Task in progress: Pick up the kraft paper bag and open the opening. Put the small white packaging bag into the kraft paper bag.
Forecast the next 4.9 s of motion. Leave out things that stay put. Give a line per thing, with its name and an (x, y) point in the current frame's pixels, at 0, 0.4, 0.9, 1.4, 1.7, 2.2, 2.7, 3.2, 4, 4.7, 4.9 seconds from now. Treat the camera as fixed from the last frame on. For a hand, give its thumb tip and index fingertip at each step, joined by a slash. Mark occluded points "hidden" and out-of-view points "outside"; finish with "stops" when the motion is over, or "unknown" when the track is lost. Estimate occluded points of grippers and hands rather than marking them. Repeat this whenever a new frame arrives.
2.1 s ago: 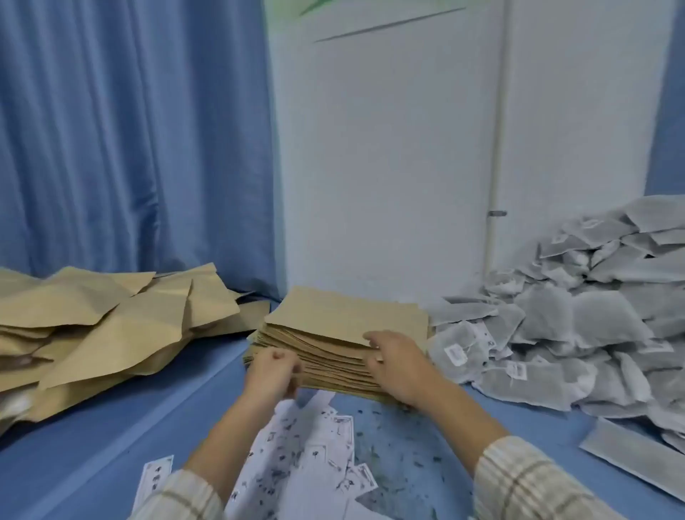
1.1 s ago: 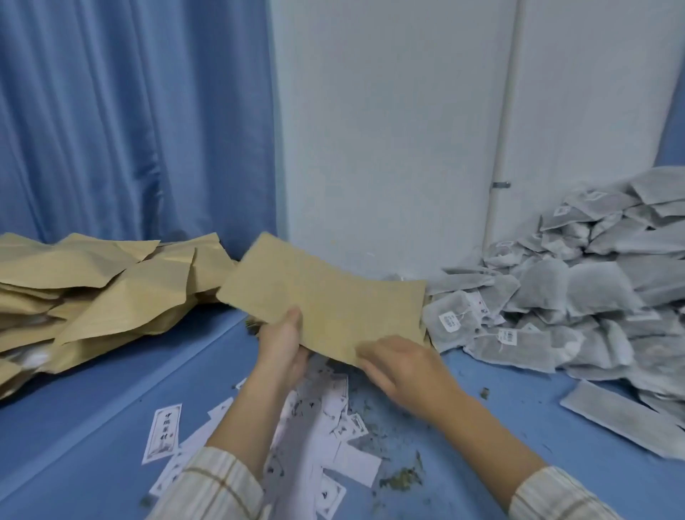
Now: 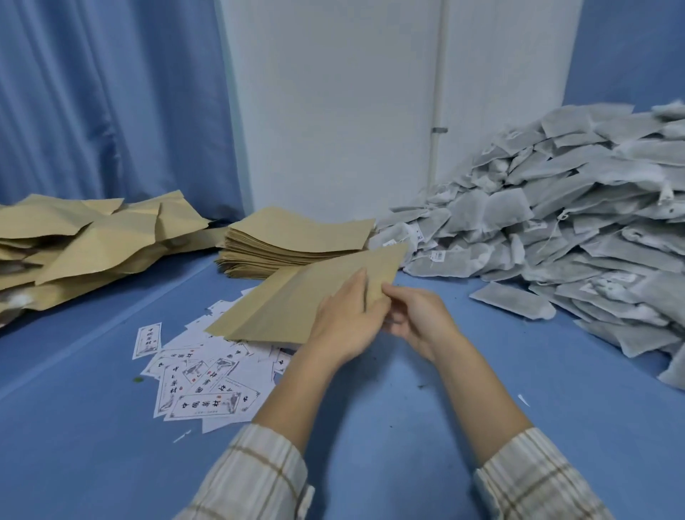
kraft paper bag: (305, 300) (314, 307) (305, 314) (309, 306) (313, 310) (351, 314) (359, 311) (344, 310) (321, 308) stops
small white sachet: (514, 300) (514, 300) (514, 300) (514, 300) (514, 300) (514, 300) (474, 288) hidden hidden hidden hidden
small white sachet: (441, 263) (441, 263) (441, 263) (441, 263) (441, 263) (441, 263) (441, 263) (441, 263) (434, 272) (426, 289) hidden
left hand: (384, 295)/(366, 262) (386, 293)/(384, 296) (352, 295)/(360, 317) (374, 297)/(371, 299) (390, 309)/(380, 300) (420, 263)/(419, 290) (444, 278)/(441, 292) (423, 263)/(433, 279) (397, 271)/(405, 288) (401, 265)/(407, 277) (397, 264)/(400, 271)
right hand: (380, 291)/(382, 296) (377, 291)/(375, 294) (366, 298)/(360, 306) (376, 325)/(363, 333) (377, 315)/(374, 312) (465, 284)/(455, 278) (512, 291)/(504, 282) (430, 292)/(418, 282) (456, 278)/(456, 268) (452, 285)/(444, 275) (410, 292)/(402, 278)

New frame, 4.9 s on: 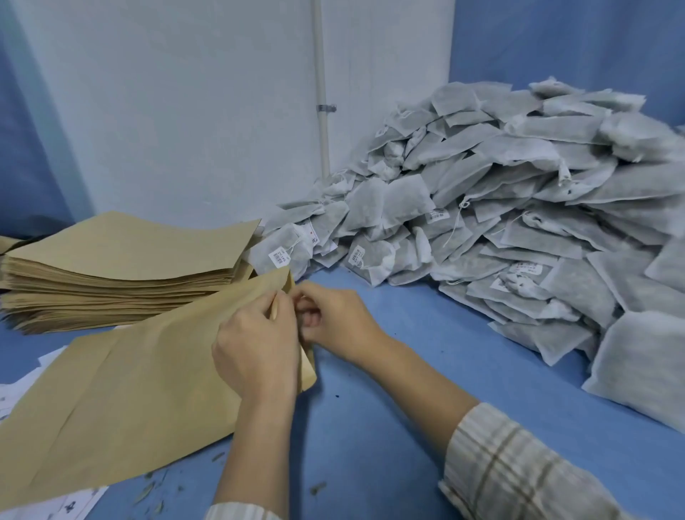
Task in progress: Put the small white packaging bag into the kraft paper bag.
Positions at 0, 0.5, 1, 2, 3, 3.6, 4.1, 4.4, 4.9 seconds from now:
kraft paper bag: (144, 391) (89, 383) (86, 382) (102, 368) (128, 358) (126, 362) (103, 375) (107, 371) (116, 367)
small white sachet: (370, 259) (370, 259) (370, 259) (370, 259) (358, 262) (280, 315) hidden hidden hidden
small white sachet: hidden hidden hidden (280, 255) (280, 255) (280, 255) (280, 255) (285, 256) (302, 294)
left hand: (271, 291)/(281, 298) (219, 295)/(232, 312) (211, 300)/(222, 309) (228, 291)/(239, 294) (244, 298)/(254, 313) (243, 292)/(257, 302) (230, 300)/(239, 314) (233, 298)/(241, 299) (237, 296)/(248, 314)
right hand: (297, 325)/(284, 306) (237, 347)/(229, 355) (256, 282)/(280, 241) (237, 303)/(235, 318) (369, 273)/(374, 267) (291, 314)/(285, 303) (297, 269)/(282, 268) (290, 264)/(293, 274) (324, 286)/(323, 273)

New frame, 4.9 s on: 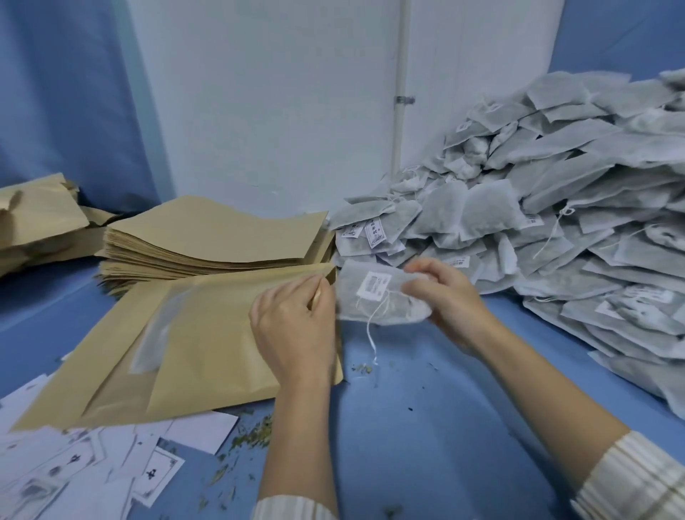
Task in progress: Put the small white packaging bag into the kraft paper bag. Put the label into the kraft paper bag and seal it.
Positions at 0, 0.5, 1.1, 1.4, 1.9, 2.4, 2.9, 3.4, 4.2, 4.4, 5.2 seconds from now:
kraft paper bag: (198, 345) (206, 334) (205, 345) outside outside outside (6, 411) (94, 399) (176, 320) (170, 320) (299, 257)
white paper label: (201, 431) (201, 431) (201, 431) (201, 431) (201, 431) (186, 375) hidden hidden hidden hidden hidden
left hand: (313, 288)/(323, 308) (322, 284)/(332, 298) (330, 290)/(342, 293) (172, 295)/(187, 284) (93, 327)/(123, 340) (126, 321)/(144, 319) (164, 337)/(180, 321) (248, 423)/(235, 314) (77, 258)/(92, 187) (56, 91)/(66, 63) outside/(163, 57)
right hand: (400, 288)/(402, 274) (346, 332)/(296, 344) (309, 339)/(305, 340) (168, 345)/(154, 341) (188, 443)/(209, 402) (202, 370)/(199, 363) (166, 361)/(144, 362) (292, 324)/(274, 316) (399, 175)/(388, 191) unknown

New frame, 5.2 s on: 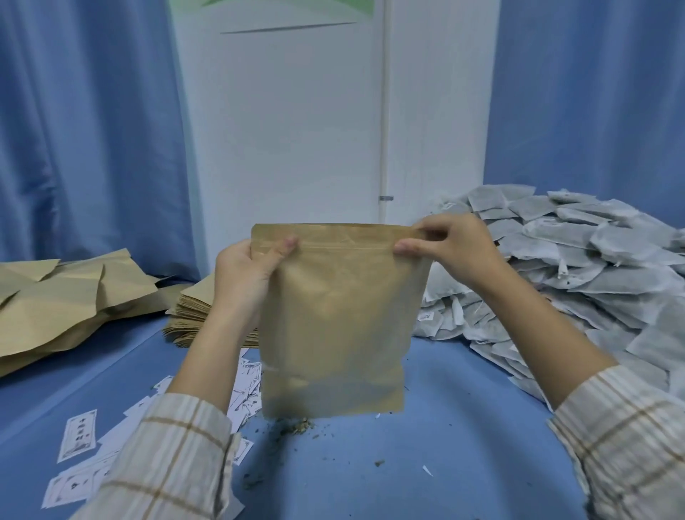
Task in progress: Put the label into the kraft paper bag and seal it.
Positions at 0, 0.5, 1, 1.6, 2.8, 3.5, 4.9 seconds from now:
kraft paper bag: (337, 319) (335, 329) (334, 333) (340, 335) (326, 345) (316, 344) (324, 332)
left hand: (295, 232)/(290, 248) (278, 232)/(277, 249) (282, 232)/(278, 250) (286, 238)/(289, 244) (278, 237)/(265, 271) (264, 235)/(256, 269) (264, 222)/(254, 258)
right hand: (390, 248)/(399, 242) (394, 243)/(414, 214) (343, 252)/(354, 240) (334, 291)/(361, 272) (303, 253)/(328, 251) (279, 255)/(304, 251) (387, 246)/(392, 242)

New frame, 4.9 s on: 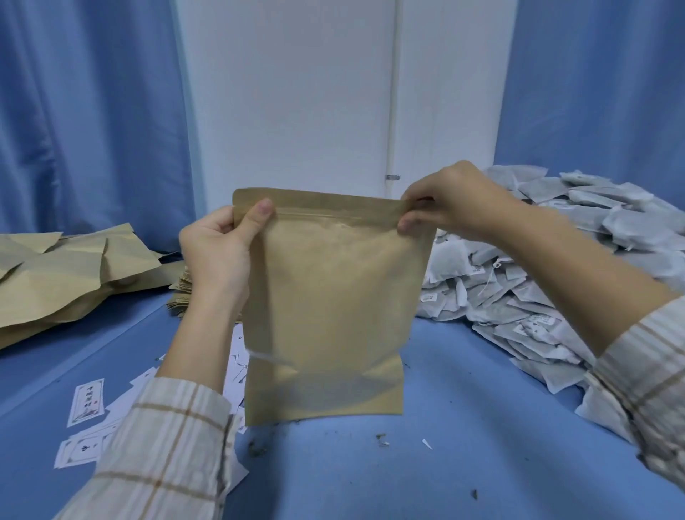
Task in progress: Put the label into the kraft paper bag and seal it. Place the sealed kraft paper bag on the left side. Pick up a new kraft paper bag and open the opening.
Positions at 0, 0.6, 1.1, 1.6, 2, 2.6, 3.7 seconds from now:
kraft paper bag: (330, 306) (336, 352) (411, 385) (354, 384) (181, 310) outside outside
kraft paper bag: (262, 290) (262, 290) (262, 290) (262, 290) (262, 290) (245, 270) (227, 263)
left hand: (269, 193)/(259, 231) (420, 333)/(432, 327) (441, 440)/(421, 397) (291, 361)/(308, 357) (111, 296)/(150, 291) (162, 286)/(168, 305) (229, 299)/(238, 244)
right hand: (396, 222)/(401, 218) (427, 261)/(391, 295) (481, 372)/(462, 363) (428, 353)/(407, 348) (248, 317)/(256, 283) (208, 292)/(227, 262) (288, 246)/(259, 260)

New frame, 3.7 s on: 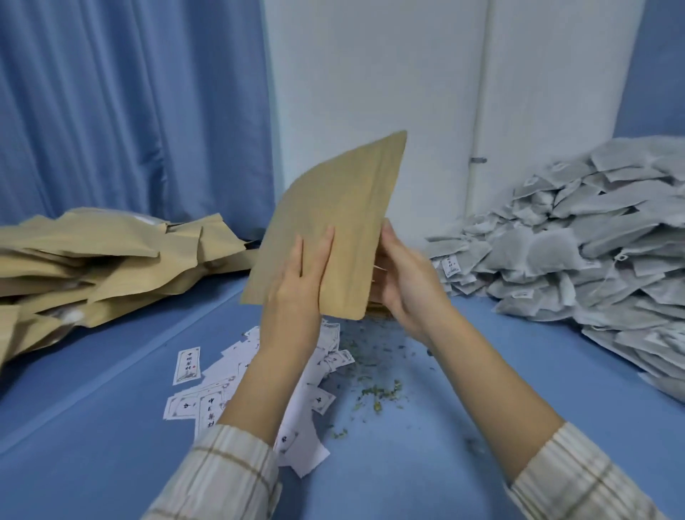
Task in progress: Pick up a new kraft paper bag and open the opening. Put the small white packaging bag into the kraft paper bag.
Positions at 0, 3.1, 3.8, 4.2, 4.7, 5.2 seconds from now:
kraft paper bag: (326, 231) (386, 370) (564, 382) (556, 381) (548, 375) (540, 373)
left hand: (315, 277)/(329, 218) (473, 319)/(485, 309) (662, 351)/(676, 345) (653, 341)/(670, 329) (658, 345)/(671, 339) (632, 339)/(648, 330)
right hand: (380, 221)/(347, 237) (478, 357)/(467, 351) outside outside outside outside

